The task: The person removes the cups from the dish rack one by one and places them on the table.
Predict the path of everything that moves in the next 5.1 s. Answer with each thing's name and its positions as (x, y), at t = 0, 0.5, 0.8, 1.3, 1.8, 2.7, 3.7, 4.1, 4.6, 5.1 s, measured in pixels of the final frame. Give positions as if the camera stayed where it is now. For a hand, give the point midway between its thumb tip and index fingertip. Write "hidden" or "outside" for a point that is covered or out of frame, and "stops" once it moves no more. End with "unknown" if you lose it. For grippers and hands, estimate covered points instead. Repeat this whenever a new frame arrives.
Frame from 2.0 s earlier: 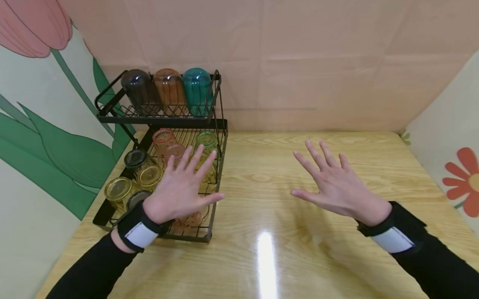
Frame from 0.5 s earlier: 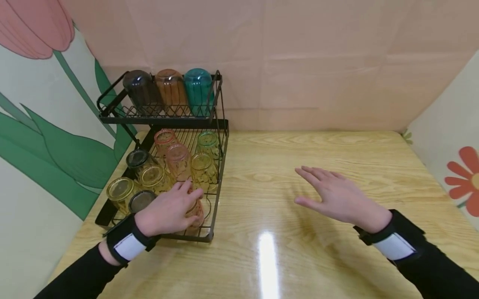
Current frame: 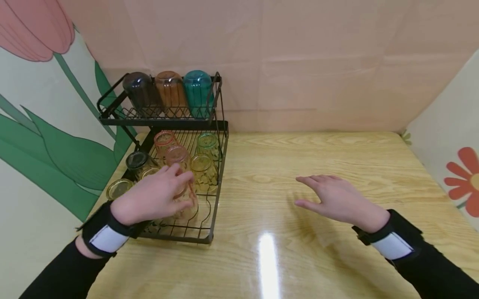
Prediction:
pink glass cup: (183, 199) (201, 181) (227, 175) (261, 172) (263, 173) (271, 161) (268, 157) (269, 158) (269, 157) (273, 157)
left hand: (207, 194) (221, 179) (248, 173) (284, 171) (285, 175) (232, 181) (216, 182) (215, 183) (216, 183) (207, 181)
right hand: (310, 190) (303, 178) (299, 162) (290, 152) (280, 166) (285, 145) (272, 152) (273, 153) (272, 150) (285, 151)

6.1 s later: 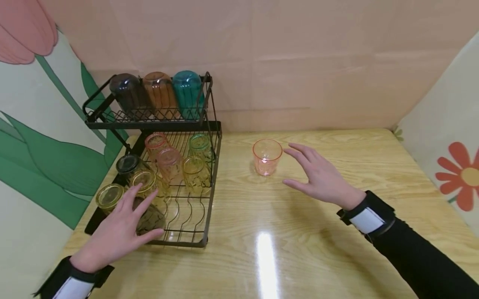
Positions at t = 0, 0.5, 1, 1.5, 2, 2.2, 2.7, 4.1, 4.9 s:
smoky gray glass cup: (149, 218) (149, 216) (148, 216) (143, 213) (141, 198) (153, 193) (206, 177) (261, 169) (274, 175)
left hand: (172, 210) (169, 213) (169, 213) (162, 206) (163, 189) (175, 186) (228, 179) (284, 176) (251, 183)
right hand: (297, 166) (298, 165) (298, 167) (298, 168) (299, 168) (299, 169) (295, 166) (279, 160) (291, 157)

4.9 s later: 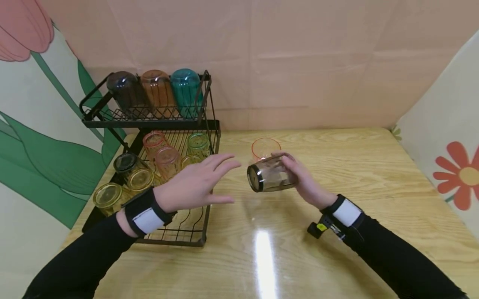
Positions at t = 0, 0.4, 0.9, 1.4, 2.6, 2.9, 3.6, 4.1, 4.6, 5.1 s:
smoky gray glass cup: (272, 174) (302, 154) (311, 143) (298, 155) (292, 156) stops
yellow glass cup: (192, 162) (192, 162) (192, 162) (192, 162) (192, 162) (192, 162) (192, 162) (201, 173) (203, 172) (198, 164)
left hand: (250, 182) (228, 182) (217, 185) (208, 190) (203, 190) (214, 174) (222, 168) (220, 173) (220, 173) (211, 160)
right hand: (290, 156) (312, 139) (312, 137) (299, 152) (293, 150) (296, 151) (310, 169) stops

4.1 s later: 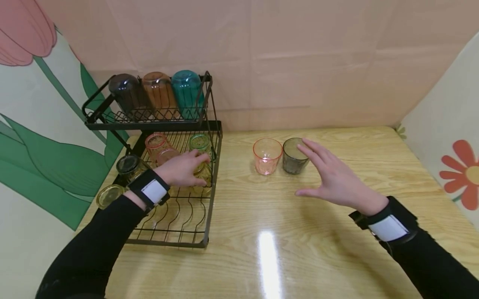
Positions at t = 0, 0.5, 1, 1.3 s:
yellow glass cup: (200, 173) (200, 172) (192, 164) (193, 163)
left hand: (221, 174) (221, 174) (212, 161) (212, 159)

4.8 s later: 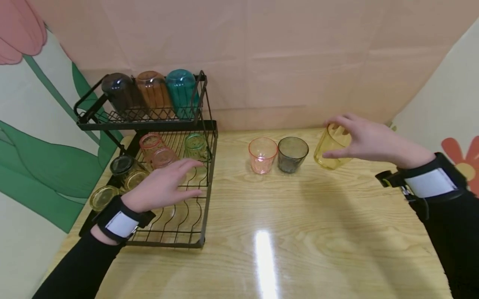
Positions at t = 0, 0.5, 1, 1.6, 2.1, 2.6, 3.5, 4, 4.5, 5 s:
yellow glass cup: (334, 146) (334, 146) (319, 154) (316, 155) (321, 154) stops
yellow glass cup: (136, 180) (136, 180) (136, 180) (136, 180) (136, 180) (136, 180) (146, 188) (147, 188) (145, 183) (137, 172)
left hand: (215, 178) (210, 180) (205, 182) (205, 186) (190, 184) (167, 170) (169, 182) (169, 186) (165, 180) (159, 167)
right hand: (336, 141) (335, 145) (324, 154) (320, 152) (326, 144) (325, 159) (317, 167) (318, 168) (313, 172) (311, 176)

